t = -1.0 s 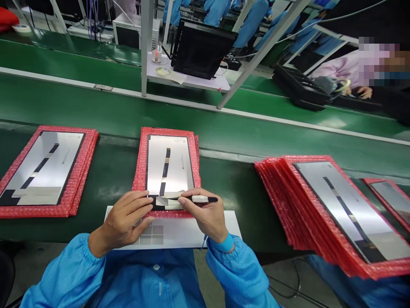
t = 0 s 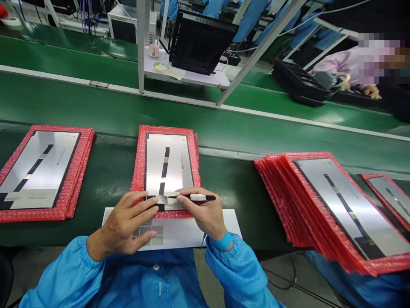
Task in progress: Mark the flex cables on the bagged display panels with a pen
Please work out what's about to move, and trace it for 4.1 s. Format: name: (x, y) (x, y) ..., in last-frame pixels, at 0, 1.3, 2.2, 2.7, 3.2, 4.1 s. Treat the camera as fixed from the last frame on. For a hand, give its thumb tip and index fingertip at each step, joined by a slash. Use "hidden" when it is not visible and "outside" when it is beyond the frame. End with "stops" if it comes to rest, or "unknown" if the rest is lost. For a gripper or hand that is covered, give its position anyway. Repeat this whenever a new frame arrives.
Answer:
black pen-like tweezers with white band: (195, 198) (196, 198) (195, 197) (201, 199) (206, 209) (200, 210)
left hand: (152, 227)/(158, 208) (157, 236)/(165, 205) (140, 224)/(158, 207) (137, 201)/(143, 191) (141, 174)/(135, 169) (157, 187)/(138, 158)
right hand: (178, 195)/(179, 197) (180, 193)/(180, 195) (181, 194)/(181, 194) (185, 194)/(186, 196) (189, 206)/(193, 193) (184, 208)/(190, 191)

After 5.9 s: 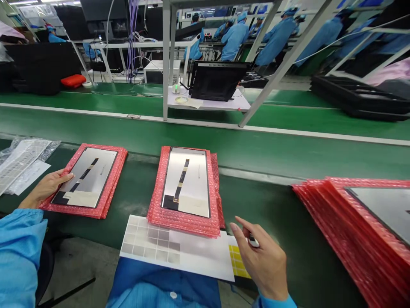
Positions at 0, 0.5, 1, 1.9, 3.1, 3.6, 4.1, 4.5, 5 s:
black pen-like tweezers with white band: (252, 240) (255, 244) (293, 271) (301, 303) (300, 302) outside (287, 258) (215, 208) (203, 200)
yellow tape tab: hidden hidden hidden (252, 279) (251, 279) (249, 281) (229, 238) (183, 208) (176, 199)
right hand: (234, 226)/(234, 220) (236, 229)/(237, 223) (289, 251)/(259, 244) (270, 287)/(270, 283) (269, 284)/(269, 284) (283, 293)/(284, 293) (252, 243)/(256, 245) (195, 204)/(201, 207) (185, 196)/(189, 199)

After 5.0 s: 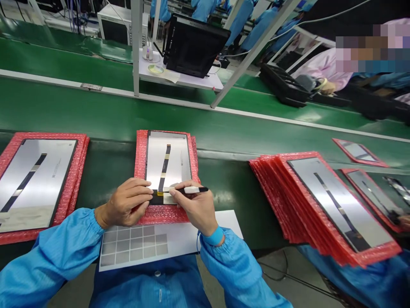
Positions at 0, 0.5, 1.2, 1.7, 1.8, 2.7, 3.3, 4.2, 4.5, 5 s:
black pen-like tweezers with white band: (189, 190) (189, 190) (189, 190) (195, 189) (194, 189) (196, 189) (203, 243) (188, 239) (190, 239) (188, 243)
left hand: (147, 201)/(154, 201) (147, 200)/(154, 200) (151, 224)/(164, 201) (152, 232)/(167, 203) (149, 231)/(166, 205) (152, 230)/(169, 202) (148, 268)/(162, 258) (152, 276)/(169, 247) (150, 278)/(168, 247) (148, 279)/(169, 246)
right hand: (171, 189)/(174, 191) (172, 189)/(175, 191) (172, 190)/(175, 191) (176, 185)/(181, 187) (176, 185)/(181, 187) (177, 186)/(181, 188) (184, 245)/(185, 241) (174, 235)/(173, 235) (175, 237)/(175, 236) (173, 241)/(173, 237)

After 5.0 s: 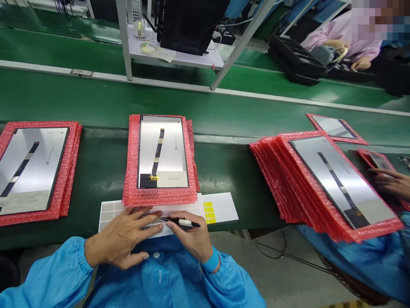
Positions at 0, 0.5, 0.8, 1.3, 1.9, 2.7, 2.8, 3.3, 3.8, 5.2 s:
black pen-like tweezers with white band: (183, 222) (205, 217) (205, 189) (187, 175) (186, 175) (185, 174) (185, 174) (185, 174) (185, 174) (192, 172)
gray tape patch: hidden (167, 217) outside hidden hidden hidden hidden hidden hidden hidden
gray tape patch: hidden hidden (167, 188) (155, 178) (154, 177) (155, 178) (156, 177) (156, 177) (160, 177) hidden
left hand: (145, 254)/(164, 226) (145, 248)/(163, 229) (146, 216)/(154, 209) (142, 190)/(147, 186) (141, 189)/(147, 185) (145, 197)/(152, 184) (145, 197)/(153, 184) (146, 205)/(156, 178) (145, 212)/(159, 182) (141, 208)/(154, 180)
right hand: (168, 221)/(168, 217) (183, 214)/(186, 213) (184, 186)/(188, 187) (168, 174)/(173, 176) (168, 173)/(172, 175) (169, 173)/(172, 176) (169, 173)/(172, 176) (168, 173)/(172, 176) (169, 172)/(173, 176) (175, 169)/(180, 173)

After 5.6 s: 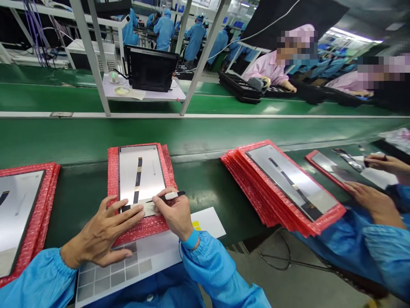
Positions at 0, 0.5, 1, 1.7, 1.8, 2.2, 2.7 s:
black pen-like tweezers with white band: (170, 196) (189, 192) (177, 199) (187, 190) (184, 189) stops
left hand: (129, 249)/(142, 214) (114, 190)/(112, 181) (117, 181)/(112, 189) stops
right hand: (154, 195)/(158, 199) (180, 191)/(175, 192) (165, 202)/(164, 193) (166, 199)/(165, 190) (164, 199)/(165, 191) (165, 198)/(168, 187) (164, 198)/(168, 188)

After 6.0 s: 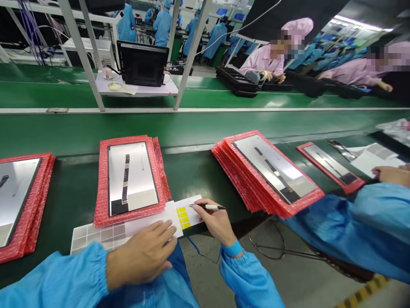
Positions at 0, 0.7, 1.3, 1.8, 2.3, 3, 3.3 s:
black pen-like tweezers with white band: (209, 207) (205, 208) (204, 208) (213, 209) (193, 199) (146, 194) (150, 193)
yellow tape tab: (181, 210) (181, 210) (181, 210) (185, 210) (161, 201) (120, 200) (123, 200)
left hand: (176, 265)/(178, 241) (184, 248)/(189, 224) (185, 247)/(189, 224) (184, 246)/(189, 224) (151, 248)/(156, 241) (109, 218)/(116, 209) (111, 215)/(116, 209)
right hand: (195, 204)/(195, 207) (193, 208)/(192, 208) (192, 209)/(192, 209) (197, 208)/(196, 208) (175, 197)/(178, 199) (131, 196)/(134, 197) (134, 195)/(139, 196)

